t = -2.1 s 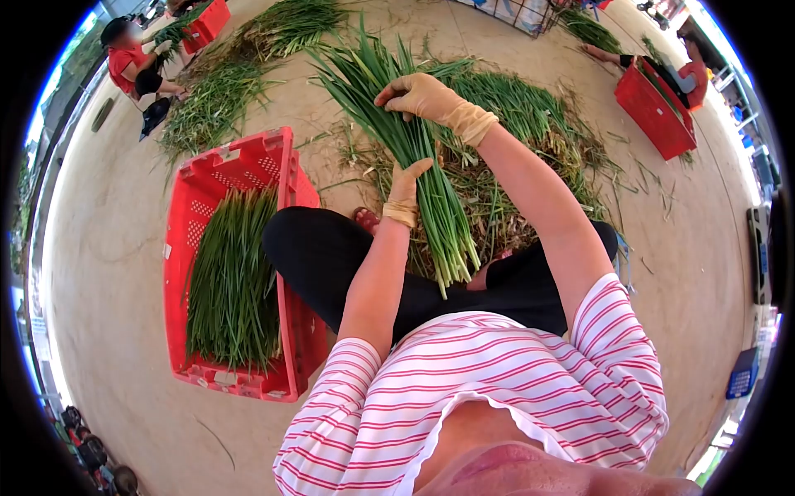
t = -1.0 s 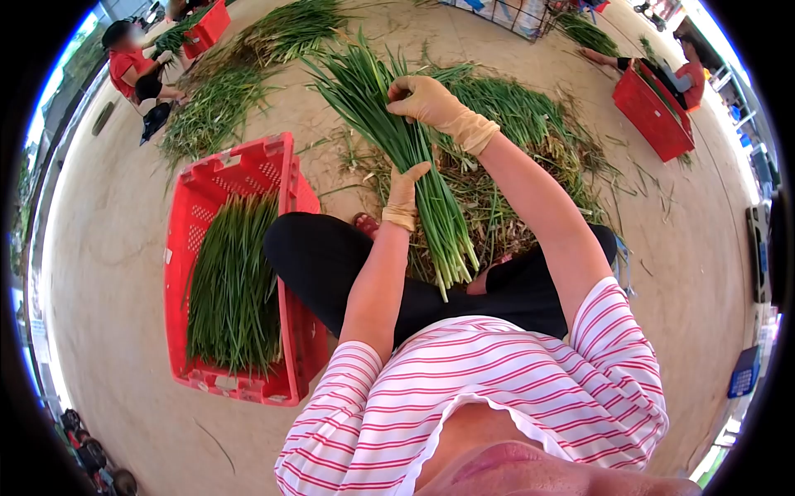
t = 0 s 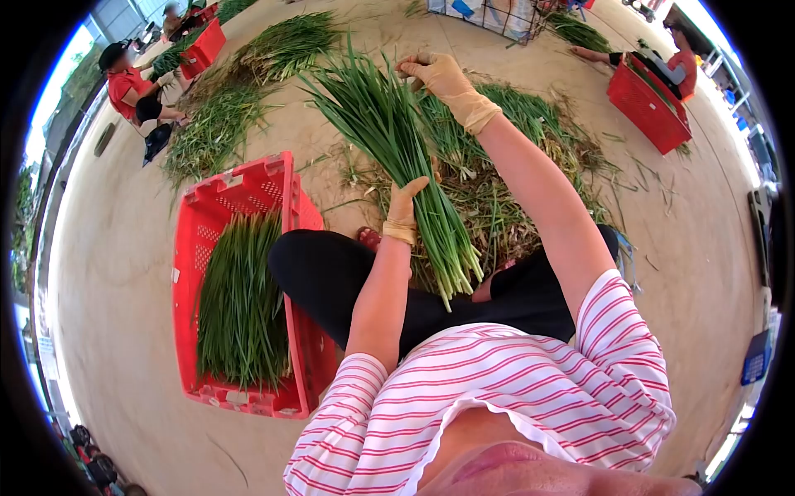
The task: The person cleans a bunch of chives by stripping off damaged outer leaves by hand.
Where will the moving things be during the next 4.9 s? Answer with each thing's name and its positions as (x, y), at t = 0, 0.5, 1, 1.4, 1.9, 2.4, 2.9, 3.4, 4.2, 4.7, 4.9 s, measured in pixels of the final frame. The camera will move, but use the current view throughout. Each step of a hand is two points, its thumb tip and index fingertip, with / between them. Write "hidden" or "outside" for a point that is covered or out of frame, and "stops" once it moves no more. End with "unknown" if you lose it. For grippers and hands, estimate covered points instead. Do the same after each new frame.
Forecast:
bunch of green chives: (409, 167) (411, 169) (411, 170) (400, 171) (418, 206) (414, 172) (422, 171) (389, 148) (424, 159) stops
left hand: (427, 177)/(428, 160) (431, 181)/(433, 164) (427, 180)/(430, 163) (413, 175)/(420, 160) (409, 176)/(414, 183) (420, 161)/(415, 170) (436, 173)/(444, 153) (408, 149)/(403, 147) (451, 169)/(447, 150) (450, 183)/(452, 154) (446, 185)/(450, 160)
right hand: (406, 57)/(401, 67) (390, 94)/(397, 97) (396, 83)/(394, 88) (416, 75)/(433, 60) (423, 229)/(416, 223) (427, 209)/(421, 202) (436, 207)/(420, 199) (418, 197)/(414, 164) (437, 225)/(427, 195) (446, 234)/(429, 207) (444, 236)/(427, 210)

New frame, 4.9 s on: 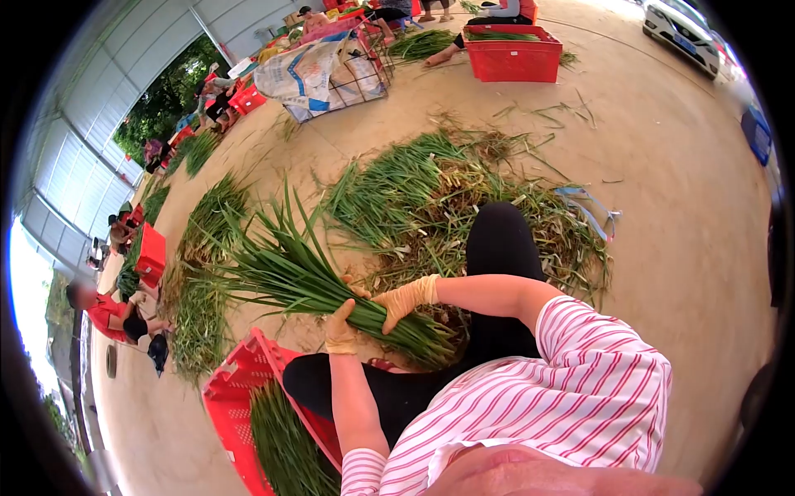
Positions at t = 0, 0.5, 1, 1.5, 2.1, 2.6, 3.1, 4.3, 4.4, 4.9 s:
bunch of green chives: (333, 295) (332, 298) (330, 296) (337, 296) (335, 293) (358, 283) (370, 277) stops
left hand: (353, 302)/(348, 277) (352, 302)/(348, 281) (343, 290)/(337, 274) (351, 294)/(346, 274) (352, 291)/(348, 275) (380, 284)/(379, 273) (395, 282)/(393, 270) (392, 278)/(389, 269) stops
right hand: (385, 334)/(363, 320) (386, 338)/(364, 324) (368, 322)/(346, 289) (364, 321)/(353, 301) (374, 307)/(354, 281) (361, 177)/(354, 180) (346, 234)/(339, 220) (348, 239)/(349, 224) (346, 238)/(348, 228) (347, 235)/(346, 234)

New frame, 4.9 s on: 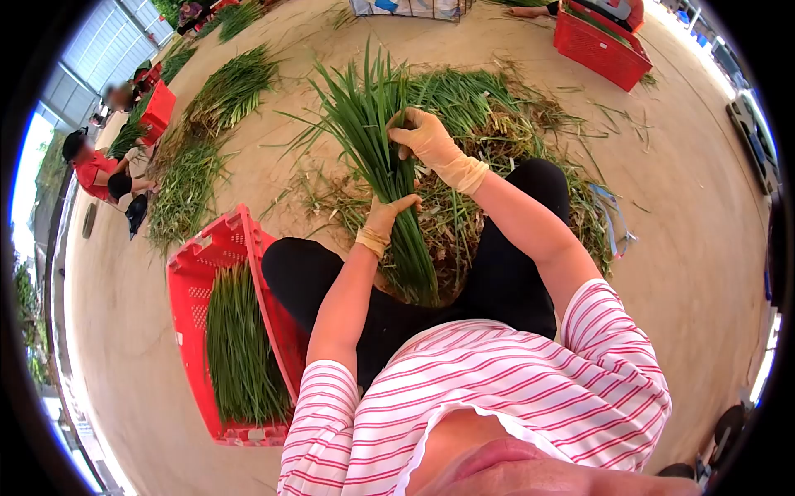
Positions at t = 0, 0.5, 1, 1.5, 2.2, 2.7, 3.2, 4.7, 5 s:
right hand: (390, 130)/(389, 130) (479, 58)/(473, 58) (403, 119)/(410, 100) (405, 118)/(413, 120) (404, 117)/(409, 118) (411, 112)/(413, 115) (425, 95)/(414, 104) (396, 137)/(393, 123) (396, 137)/(399, 127)

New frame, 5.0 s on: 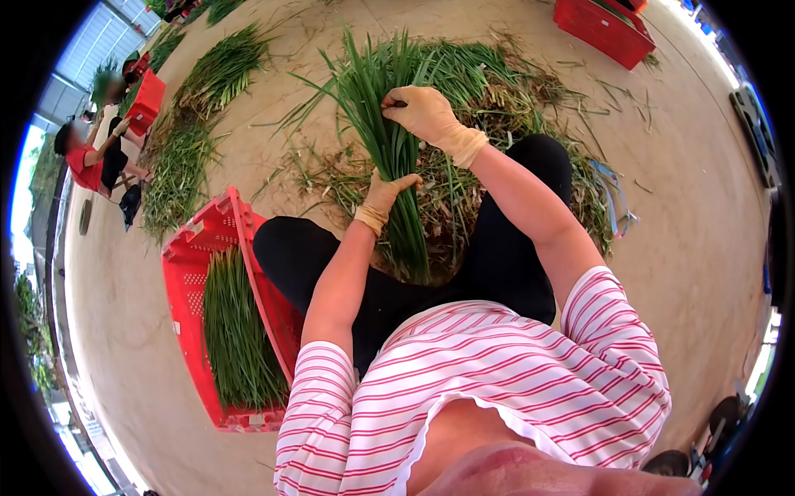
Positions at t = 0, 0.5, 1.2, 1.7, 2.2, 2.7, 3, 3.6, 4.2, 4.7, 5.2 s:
bunch of green chives: (396, 162) (394, 160) (407, 164) (407, 165) (407, 166) (403, 163) (401, 162) (403, 156) (411, 158) (414, 158) (417, 153)
left hand: (417, 174)/(416, 165) (412, 175)/(411, 172) (422, 189)/(423, 179) (421, 190)/(421, 177) (423, 191)/(423, 182) (419, 186)/(418, 180) (419, 184)/(417, 179) (417, 180)/(412, 171) (421, 181)/(416, 172) (420, 181)/(410, 164) (423, 178)/(412, 159)
right hand: (385, 111)/(388, 101) (474, 26)/(466, 23) (447, 43)/(440, 48) (468, 37)/(463, 34) (443, 47)/(434, 54) (469, 40)/(461, 50) (473, 39)/(459, 44) (445, 79)/(445, 77) (423, 57)/(422, 34) (466, 32)/(467, 26) (398, 68)/(399, 68)

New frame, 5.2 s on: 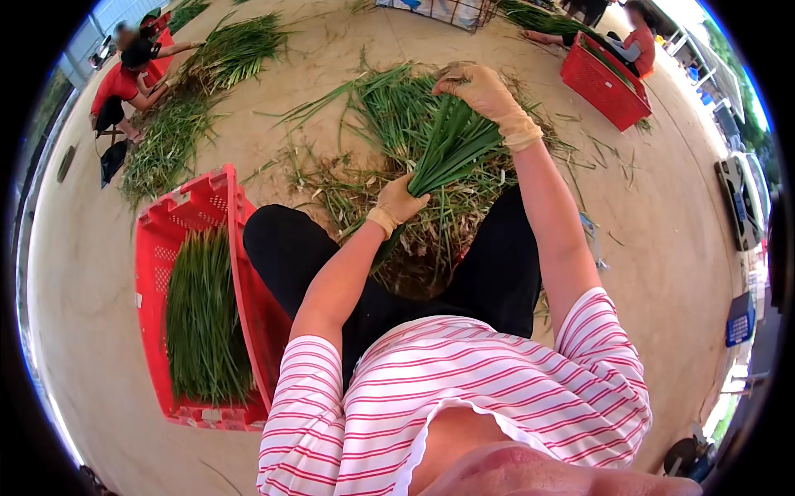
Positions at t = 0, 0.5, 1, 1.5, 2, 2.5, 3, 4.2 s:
bunch of green chives: (429, 171) (372, 152) (393, 165) (399, 169) (392, 172) (372, 179) (370, 179) (358, 167)
left hand: (430, 195)/(421, 176) (387, 145)/(370, 148) (402, 165)/(415, 148) (405, 166)/(401, 161) (386, 172)/(400, 166) (378, 186)/(391, 163) (377, 192)/(394, 167) (379, 170)/(376, 162)
right hand: (443, 88)/(441, 89) (378, 216)/(392, 169) (408, 176)/(391, 176) (402, 153)/(386, 166) (397, 152)/(403, 156) (375, 123)/(376, 111) (355, 112)/(355, 102) (378, 226)/(392, 179)

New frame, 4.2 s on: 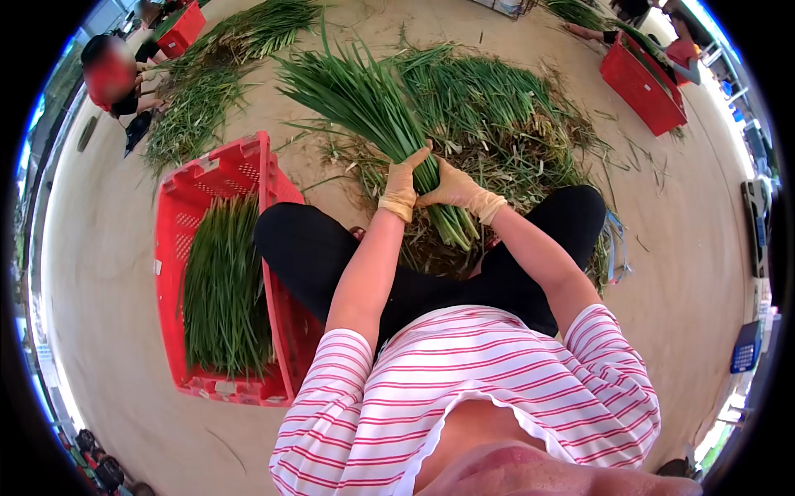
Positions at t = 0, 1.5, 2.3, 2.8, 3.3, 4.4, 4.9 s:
bunch of green chives: (402, 143) (435, 159) (432, 162) (433, 162) (434, 161) (435, 161) (441, 162)
left hand: (424, 147)/(421, 140) (453, 191)/(448, 170) (450, 188)/(445, 169) (451, 187)/(442, 163) (452, 191)/(446, 166) (451, 191)/(447, 168) (455, 193)/(451, 173)
right hand: (420, 205)/(435, 159) (464, 44)/(455, 39) (515, 72)/(508, 67) (535, 72)/(527, 81) (482, 98)/(476, 91) (489, 110)/(486, 103) (535, 48)/(525, 41)

